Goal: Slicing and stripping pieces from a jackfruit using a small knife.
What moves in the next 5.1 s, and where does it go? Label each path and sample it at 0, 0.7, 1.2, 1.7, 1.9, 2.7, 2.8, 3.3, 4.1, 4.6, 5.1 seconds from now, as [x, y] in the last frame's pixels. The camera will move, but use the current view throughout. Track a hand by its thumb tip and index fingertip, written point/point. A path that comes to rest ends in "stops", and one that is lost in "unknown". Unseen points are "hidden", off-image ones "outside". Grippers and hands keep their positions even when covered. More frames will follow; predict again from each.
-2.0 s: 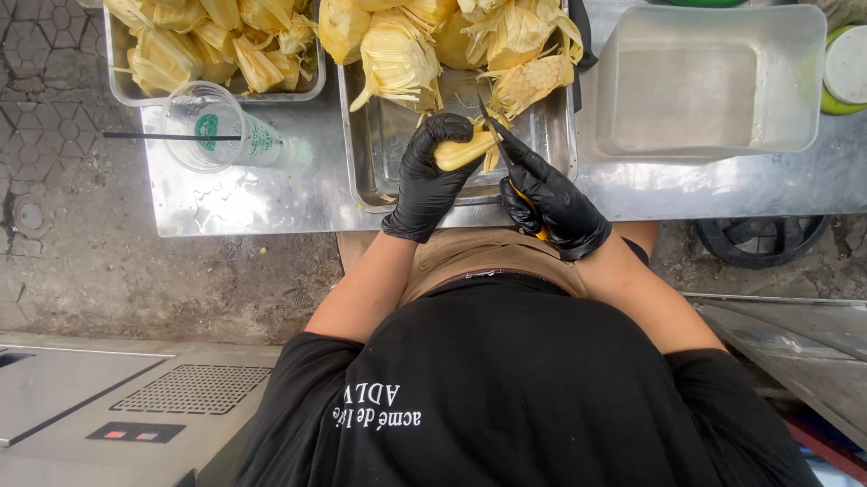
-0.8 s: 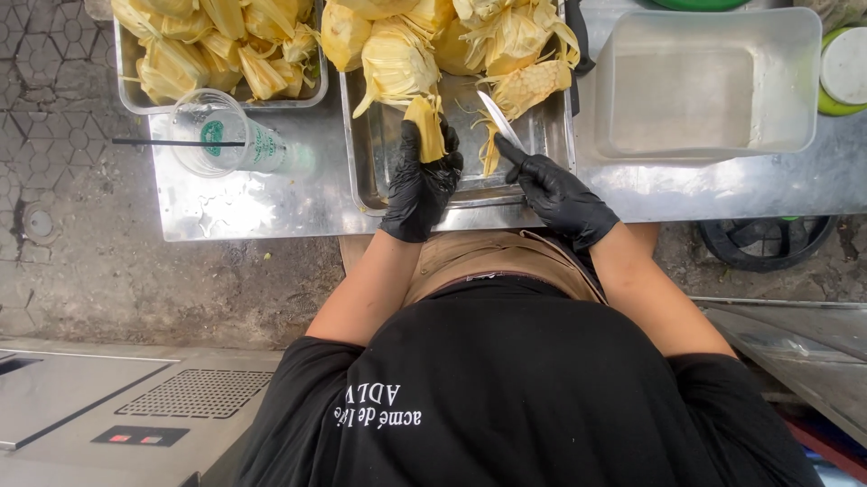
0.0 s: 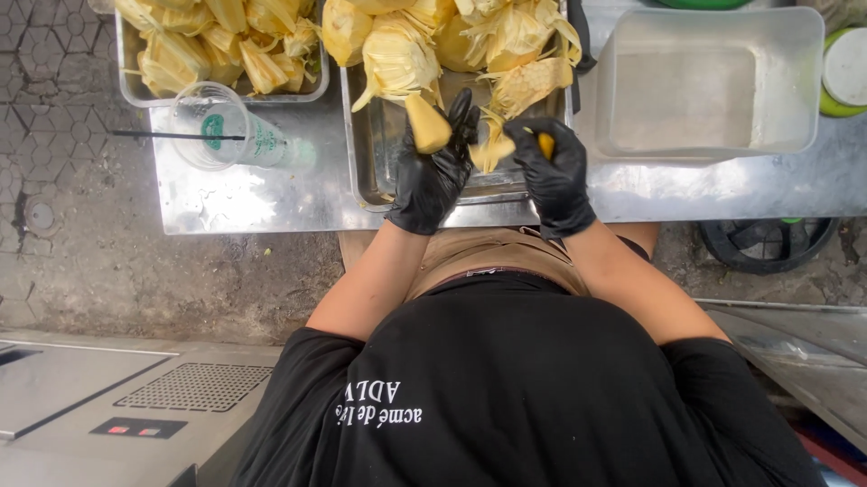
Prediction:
small knife with yellow handle: [536, 139] [508, 136] outside [588, 148] [559, 148] [495, 157] [502, 157] [500, 140] [521, 148] [549, 130] [542, 133]
smooth yellow jackfruit pod: [427, 124] [472, 124] hidden hidden hidden hidden hidden hidden hidden hidden hidden
fibrous jackfruit chunk: [531, 85] [531, 85] [526, 87] [483, 93] [471, 105] [472, 132] [466, 134] [474, 148] [464, 165] [440, 200] [469, 147]
pale jackfruit core piece: hidden hidden hidden hidden hidden hidden hidden hidden [508, 139] [561, 88] hidden
left hand: [416, 114]/[442, 94] [463, 152]/[458, 119] [520, 122]/[495, 74] [472, 102]/[457, 75] [451, 107]/[466, 94] [453, 111]/[470, 105] [442, 108]/[463, 100] [451, 120]/[474, 110] [460, 142]/[475, 139] [444, 200]/[462, 171] [466, 176]/[453, 113]
right hand: [516, 136]/[512, 127] [469, 155]/[479, 97] outside [600, 125]/[571, 106] [563, 131]/[545, 108] [503, 164]/[515, 94] [509, 167]/[519, 101] [511, 155]/[506, 90] [506, 159]/[496, 113] [561, 112]/[559, 121] [516, 148]/[528, 100]

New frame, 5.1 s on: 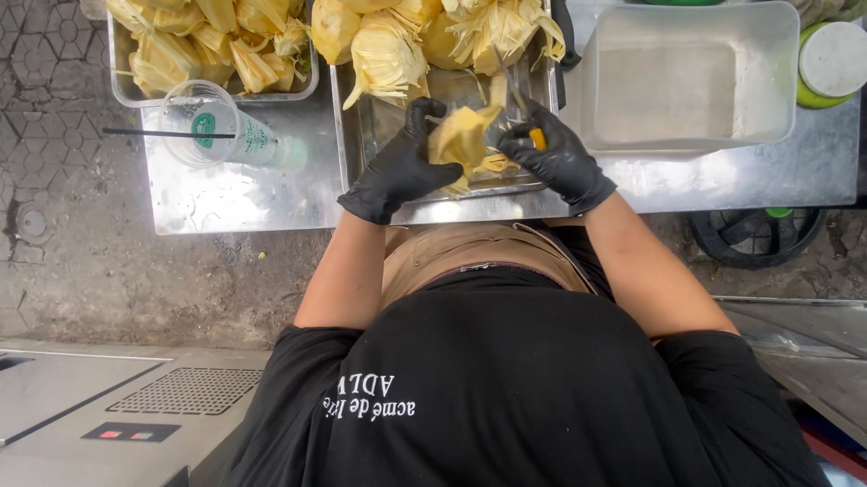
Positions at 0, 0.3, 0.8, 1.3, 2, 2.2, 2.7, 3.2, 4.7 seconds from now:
small knife with yellow handle: [532, 130] [525, 140] [595, 132] [538, 111] [498, 165] [495, 163] [490, 141] [517, 136] [539, 124]
fibrous jackfruit chunk: [461, 142] [481, 156] [392, 166] [401, 159] [412, 150] stops
long yellow jackfruit pod: hidden hidden [587, 168] [494, 152] [469, 119] [468, 118] [480, 124] [479, 130] [438, 114]
left hand: [458, 171]/[445, 109] [470, 185]/[477, 140] [387, 182]/[390, 138] [489, 178]/[503, 155] [480, 138]/[456, 101] [480, 140]/[454, 100] [485, 150]/[466, 104] [488, 150]/[467, 106] [431, 123]/[431, 64]
right hand: [507, 144]/[519, 98] [492, 167]/[487, 128] [575, 181]/[561, 153] [517, 167]/[497, 95] [509, 180]/[497, 128] [505, 177]/[495, 126] [496, 154]/[494, 98] [506, 141]/[497, 108] [519, 146]/[524, 110]

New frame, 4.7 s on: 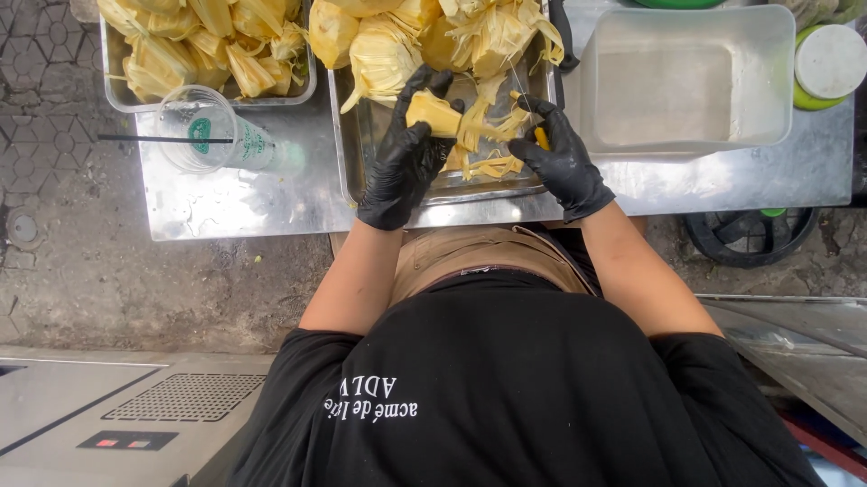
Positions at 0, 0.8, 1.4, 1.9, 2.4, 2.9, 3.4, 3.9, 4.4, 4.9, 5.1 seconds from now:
small knife with yellow handle: [534, 124] [557, 101] [542, 122] [546, 113] [538, 132] [529, 153] [517, 140] [518, 156] [530, 177] [570, 164] [560, 174]
long yellow jackfruit pod: [433, 115] [449, 136] [425, 133] [497, 105] hidden hidden hidden hidden hidden hidden hidden
left hand: [427, 124]/[426, 66] [444, 151]/[450, 93] [402, 110]/[439, 103] [466, 133]/[462, 101] [458, 114]/[461, 101] [475, 126]/[470, 119] [499, 155]/[489, 149] [519, 81]/[555, 67] [522, 70]/[510, 72] [472, 141]/[482, 115] [486, 137]/[484, 114]
right hand: [514, 146]/[519, 110] [552, 99]/[549, 99] [507, 143]/[512, 102] [516, 111]/[513, 95] [635, 24]/[625, 50] [537, 128]/[500, 148] [509, 128]/[502, 126] [513, 153]/[500, 138] [531, 160]/[507, 160] [573, 136]/[539, 128] [564, 162]/[541, 147]

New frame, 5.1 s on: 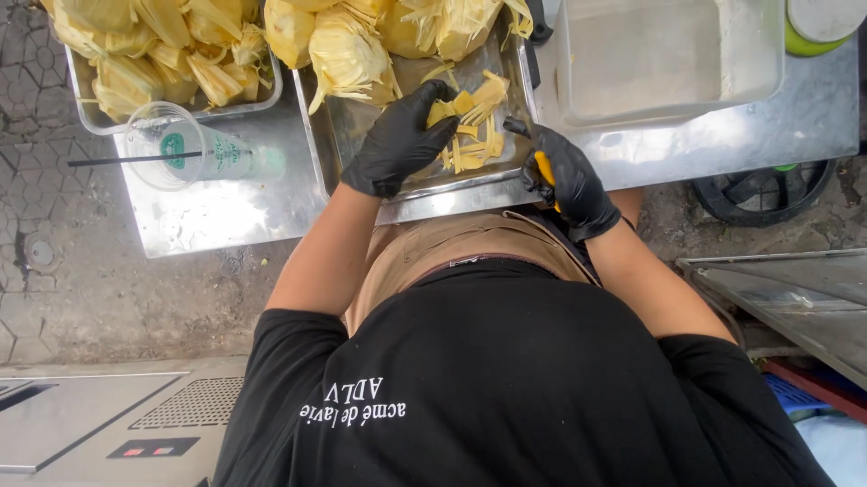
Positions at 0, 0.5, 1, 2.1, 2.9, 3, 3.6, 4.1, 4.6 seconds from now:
small knife with yellow handle: [539, 157] [518, 128] [586, 101] [656, 57] [483, 138] [481, 147] [478, 161] [469, 153] [469, 130]
fibrous jackfruit chunk: hidden hidden hidden [417, 136] [413, 125] [420, 108] [438, 115] [454, 118] [458, 119]
flat jackfruit strip: [444, 111] [450, 132] [566, 143] [577, 77] stops
left hand: [458, 125]/[455, 101] [476, 144]/[472, 126] [461, 131]/[448, 100] [425, 145]/[424, 102] [425, 122]/[435, 93] [446, 125]/[435, 87] [451, 146]/[442, 99] [458, 152]/[450, 114] [454, 151]/[447, 98]
right hand: [541, 144]/[518, 131] [497, 146]/[514, 139] [575, 107]/[559, 112] [614, 59]/[625, 38] [491, 146]/[467, 103] [489, 153]/[470, 98] [481, 174]/[489, 89] [475, 158]/[494, 74] [475, 144]/[478, 64]

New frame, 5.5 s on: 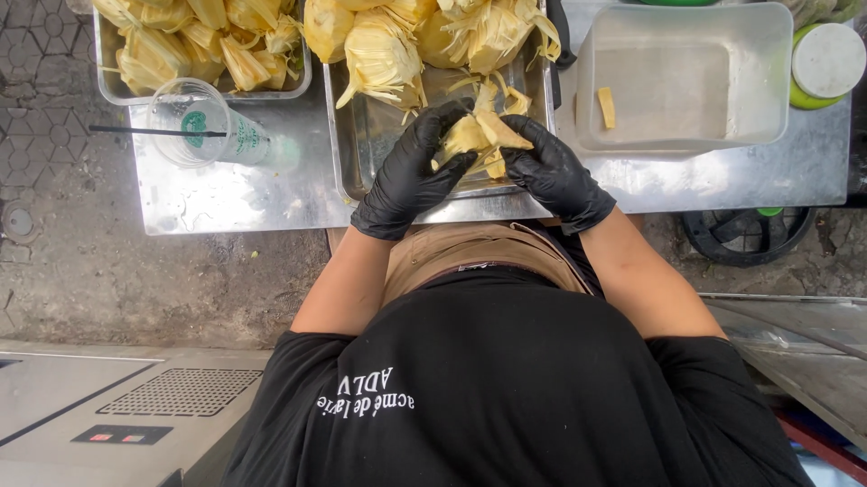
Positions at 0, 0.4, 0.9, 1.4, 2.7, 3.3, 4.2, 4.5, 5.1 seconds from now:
small knife with yellow handle: [515, 146] [521, 133] [543, 136] [499, 149] [505, 104] [551, 89] [500, 129] [573, 90] [538, 122]
fibrous jackfruit chunk: [482, 138] [503, 130] [512, 116] [458, 101] stops
small yellow jackfruit pod: hidden [448, 133] [399, 110] [448, 115] [459, 138] [440, 122] [452, 115] [451, 116] [469, 133]
left hand: [478, 163]/[470, 117] [444, 141]/[449, 111] [374, 96]/[392, 70] [420, 108]/[435, 87] [480, 163]/[452, 81] [469, 144]/[421, 59] [446, 124]/[447, 90] [465, 137]/[444, 84] [500, 135]/[495, 111]
right hand: [506, 158]/[498, 125] [526, 126]/[528, 161] [554, 119]/[542, 144] [499, 165]/[492, 101] [479, 130]/[474, 102] [526, 95]/[511, 100] [467, 144]/[473, 116] [532, 95]/[535, 92] [519, 116]/[518, 123]

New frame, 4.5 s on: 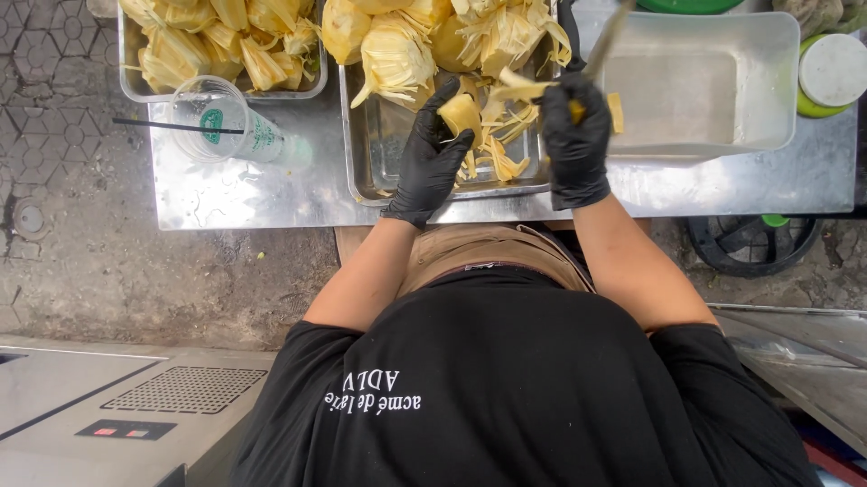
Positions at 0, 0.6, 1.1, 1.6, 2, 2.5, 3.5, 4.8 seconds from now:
small knife with yellow handle: [583, 92] [547, 124] [562, 114] [595, 97] [563, 107] [539, 133] [552, 123] [542, 119]
small yellow jackfruit pod: [461, 116] [479, 133] [484, 142] [482, 152] [480, 138] [460, 130] [455, 138] [494, 137]
thin pale jackfruit strip: hidden hidden hidden hidden hidden [486, 97] [482, 111] [662, 99]
left hand: [474, 137]/[454, 84] [510, 136]/[505, 111] [506, 139]/[504, 122] [503, 165]/[503, 128] [511, 143]/[509, 138] [486, 122]/[487, 120] [482, 133]/[475, 126] [488, 125]/[489, 72]
right hand: [542, 96]/[544, 94] [528, 117]/[526, 125] [526, 118]/[523, 100] [573, 78]/[558, 84] [532, 106]/[526, 111] [503, 132]/[506, 112] [526, 148]/[537, 124] [519, 122]/[513, 106]

